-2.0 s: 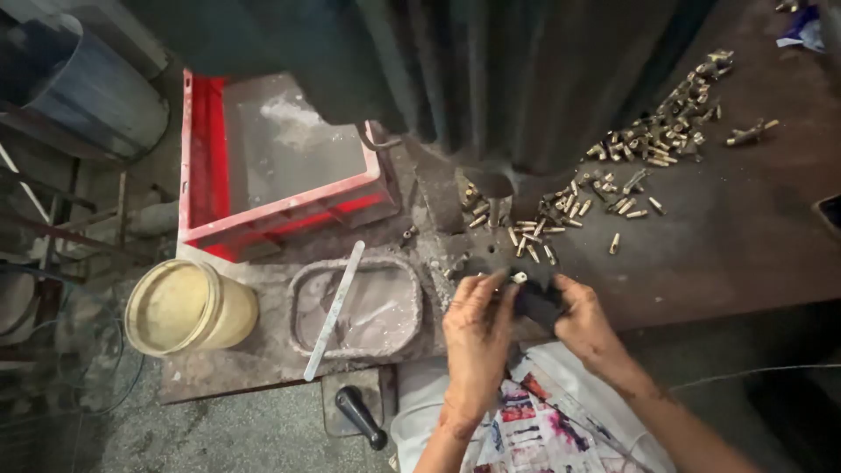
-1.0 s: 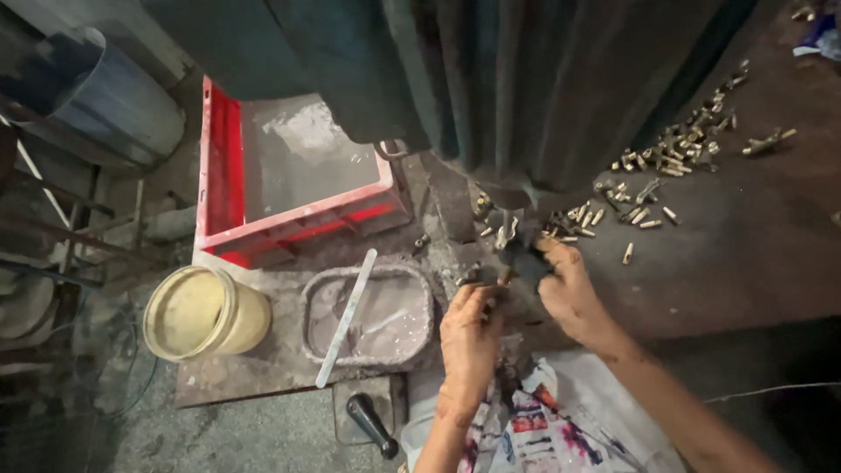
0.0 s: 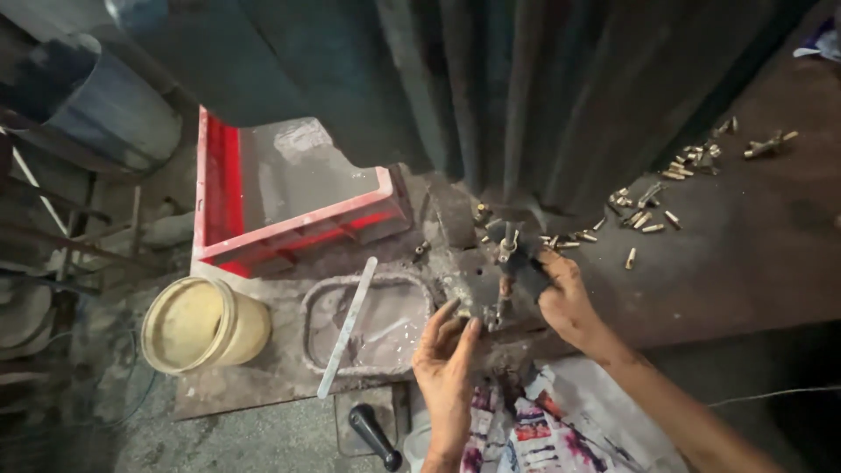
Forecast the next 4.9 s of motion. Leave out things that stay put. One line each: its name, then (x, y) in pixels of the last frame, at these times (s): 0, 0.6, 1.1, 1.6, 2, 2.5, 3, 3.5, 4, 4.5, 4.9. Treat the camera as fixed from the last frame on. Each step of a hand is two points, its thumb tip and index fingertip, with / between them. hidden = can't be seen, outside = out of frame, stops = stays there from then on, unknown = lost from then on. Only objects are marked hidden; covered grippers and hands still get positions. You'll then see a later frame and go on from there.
black handheld holder tool: (527, 271) (533, 284) (511, 284) (529, 269) (523, 270) (517, 262) (535, 258) (530, 245) (527, 239) (514, 264) (532, 262)
brass valve body: (507, 247) (510, 270) hidden hidden hidden hidden hidden hidden hidden hidden hidden
brass valve body: (501, 310) (501, 310) (507, 275) (514, 240) (520, 236) (527, 231) (530, 257) (521, 245) (529, 241) (494, 249) (493, 251)
small brass plug: hidden hidden hidden hidden hidden hidden hidden hidden hidden (552, 369) (400, 328)
left hand: (474, 328)/(457, 301) (470, 294)/(477, 267) (395, 300)/(379, 270) (505, 261)/(495, 232) (611, 312)/(620, 289) (678, 207)/(670, 195) (540, 346)/(550, 318) (522, 321)/(529, 306) (635, 330)/(655, 314) (570, 371)/(573, 349) (404, 333)/(401, 319)
right hand: (538, 285)/(510, 268) (559, 303)/(536, 271) (546, 313)/(509, 290) (539, 284)/(517, 260) (543, 287)/(537, 254) (539, 279)/(521, 240) (536, 262)/(519, 255) (548, 248)/(522, 222) (549, 252)/(514, 231) (539, 284)/(528, 245) (547, 292)/(537, 262)

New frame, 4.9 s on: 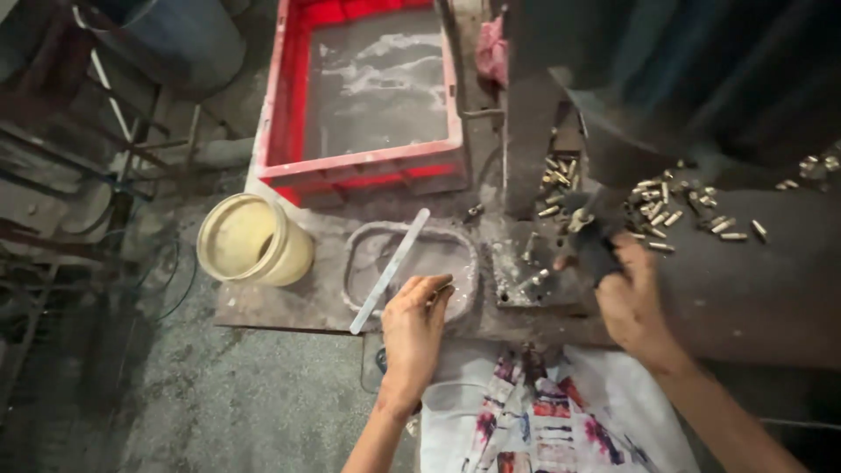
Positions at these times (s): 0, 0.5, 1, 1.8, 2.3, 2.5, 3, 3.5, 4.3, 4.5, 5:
black handheld holder tool: (595, 248) (592, 255) (598, 253) (589, 250) (589, 253) (588, 249) (589, 261) (586, 263) (556, 278) (586, 275) (571, 262)
brass valve body: (578, 219) (574, 225) (580, 223) (574, 220) (574, 224) (573, 220) (574, 231) (573, 236) hidden hidden hidden
brass valve body: (536, 280) (536, 280) (536, 280) (536, 280) (536, 280) (536, 280) (536, 280) (546, 272) (563, 259) (568, 255) (570, 238)
small brass plug: (445, 286) (466, 293) (488, 300) (530, 301) (533, 283) (534, 276) (537, 257) hidden hidden hidden hidden
left hand: (449, 292)/(448, 278) (447, 296)/(450, 293) (478, 315)/(477, 300) (536, 306)/(527, 302) (559, 297)/(549, 280) (560, 300)/(540, 280) (543, 273)/(537, 252) (557, 287)/(590, 248) (486, 291)/(490, 258) (577, 285)/(569, 250) (653, 280)/(667, 248)
right hand: (605, 281)/(601, 249) (588, 265)/(576, 231) (604, 279)/(610, 246) (604, 282)/(602, 253) (603, 284)/(593, 251) (604, 281)/(602, 264) (598, 286)/(571, 265) (599, 286)/(587, 258) (595, 320)/(567, 286) (596, 297)/(575, 259) (586, 288)/(588, 256)

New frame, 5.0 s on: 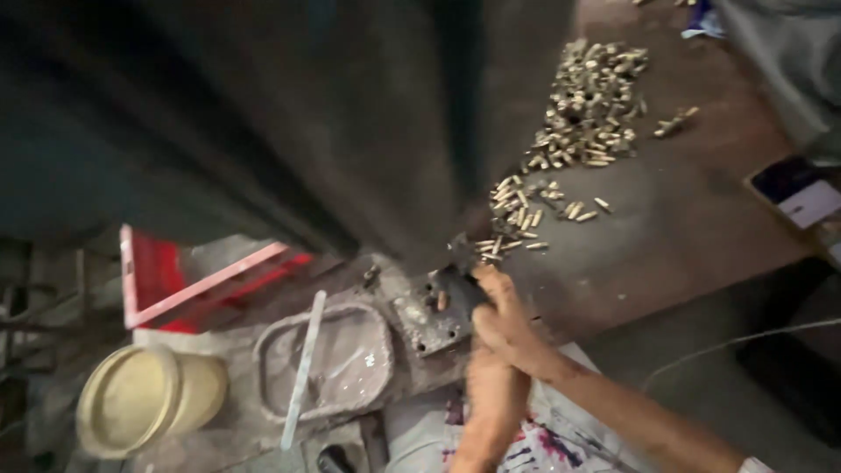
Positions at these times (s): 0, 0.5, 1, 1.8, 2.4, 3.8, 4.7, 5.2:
black handheld holder tool: (461, 289) (464, 277) (469, 266) (478, 279) (470, 286) (476, 279) (484, 288) (533, 384)
brass valve body: (440, 275) (438, 261) (437, 263) (454, 255) (451, 266) (456, 259) (452, 264) (483, 400)
left hand: (517, 287)/(514, 257) (553, 248)/(555, 228) (503, 371)/(525, 347) (478, 392)/(485, 380) (365, 365)/(364, 357) (427, 328)/(425, 297) (426, 326)/(410, 304) (469, 409)/(470, 394)
right hand: (482, 307)/(472, 279) (487, 296)/(472, 259) (481, 277)/(449, 270) (498, 298)/(484, 261) (483, 307)/(450, 283) (498, 301)/(475, 281) (496, 295)/(467, 274) (541, 369)/(503, 348)

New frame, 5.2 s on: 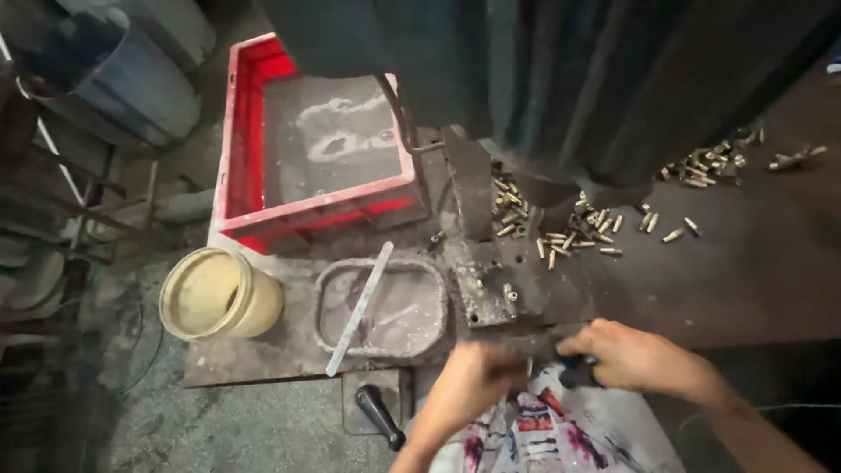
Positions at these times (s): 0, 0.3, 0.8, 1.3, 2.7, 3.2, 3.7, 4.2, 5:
black handheld holder tool: (574, 369) (525, 280) (540, 265) (532, 253) (549, 240) (548, 256) (544, 259) stops
brass valve body: (510, 296) (516, 273) (526, 234) (516, 230) (522, 221) (531, 233) (528, 236) stops
small brass plug: hidden hidden hidden hidden hidden hidden (439, 313) (480, 317) (472, 287)
left hand: (516, 370)/(520, 358) (411, 281)/(408, 259) (516, 256)/(503, 224) (650, 204)/(664, 187) (570, 328)/(577, 308) (419, 319)/(420, 310) (434, 330)/(432, 315) (483, 327)/(480, 318) (478, 308)/(468, 284)
right hand: (586, 357)/(551, 329) (561, 311)/(524, 298) (546, 278)/(529, 257) (552, 272)/(547, 233) (568, 258)/(536, 231) (553, 278)/(534, 249) (557, 287)/(533, 251) (543, 281)/(525, 254) (543, 276)/(521, 256)

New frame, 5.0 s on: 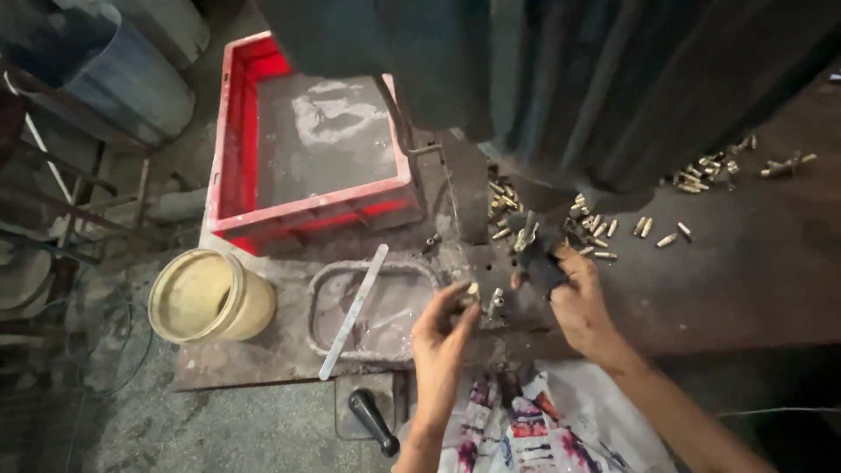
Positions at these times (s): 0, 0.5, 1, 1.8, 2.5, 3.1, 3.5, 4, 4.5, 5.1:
black handheld holder tool: (541, 264) (543, 265) (544, 287) (537, 276) (526, 277) (550, 243) (550, 241) (542, 265) (550, 272) (543, 268)
brass valve body: (524, 238) (524, 238) (520, 269) hidden hidden hidden hidden hidden hidden hidden
brass valve body: (497, 301) (497, 301) (497, 301) (517, 251) (518, 244) (520, 237) (521, 233) (526, 237) (533, 247) (526, 242)
small brass plug: hidden hidden hidden hidden hidden hidden hidden (420, 318) (426, 309) (496, 328)
left hand: (477, 310)/(468, 286) (481, 304)/(460, 268) (481, 290)/(486, 263) (518, 276)/(513, 250) (582, 240)/(586, 218) (574, 334)/(567, 311) (571, 286)/(570, 286) (423, 327)/(424, 312) (418, 314)/(415, 305) (497, 343)/(488, 332)
right hand: (544, 278)/(521, 257) (557, 287)/(528, 250) (562, 304)/(534, 276) (552, 297)/(537, 259) (540, 294)/(538, 255) (548, 251)/(533, 246) (555, 253)/(521, 231) (559, 291)/(560, 259) (560, 294)/(534, 265) (552, 293)/(529, 262)

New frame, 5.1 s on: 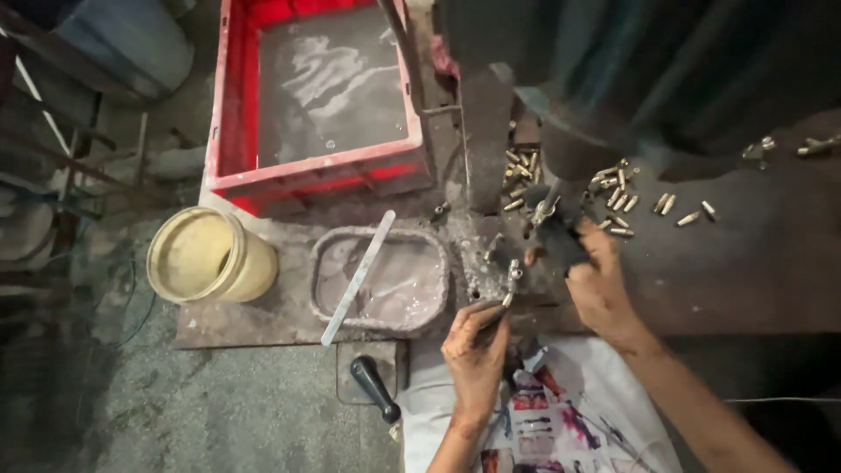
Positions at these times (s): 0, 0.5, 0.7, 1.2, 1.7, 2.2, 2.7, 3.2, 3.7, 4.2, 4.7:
black handheld holder tool: (559, 240) (560, 240) (560, 240) (561, 238) (553, 264) (568, 335) (557, 255) (556, 239) (550, 223) (562, 218) (571, 234)
brass valve body: (543, 213) (544, 212) (545, 210) (545, 211) (535, 246) (521, 356) hidden hidden hidden hidden hidden
brass valve body: (514, 273) (514, 273) (514, 273) (514, 273) (514, 273) (514, 273) (538, 230) (529, 215) (522, 202) (527, 212) (551, 202)
small brass plug: (506, 301) (499, 293) (496, 288) (489, 279) hidden hidden hidden hidden hidden hidden hidden
left hand: (506, 315)/(498, 305) (489, 293)/(480, 283) (494, 266)/(497, 239) (497, 296)/(481, 273) (517, 267)/(534, 244) (506, 365)/(509, 347) (553, 255)/(543, 220) (593, 290)/(599, 270) (615, 283)/(607, 263) (554, 286)/(569, 259) (544, 342)/(549, 334)
right hand: (567, 267)/(545, 234) (565, 261)/(538, 246) (576, 265)/(543, 242) (563, 249)/(539, 235) (571, 284)/(557, 250) (600, 339)/(558, 311) (570, 273)/(558, 237) (565, 256)/(539, 228) (577, 241)/(562, 201) (591, 228)/(557, 195) (584, 260)/(564, 225)

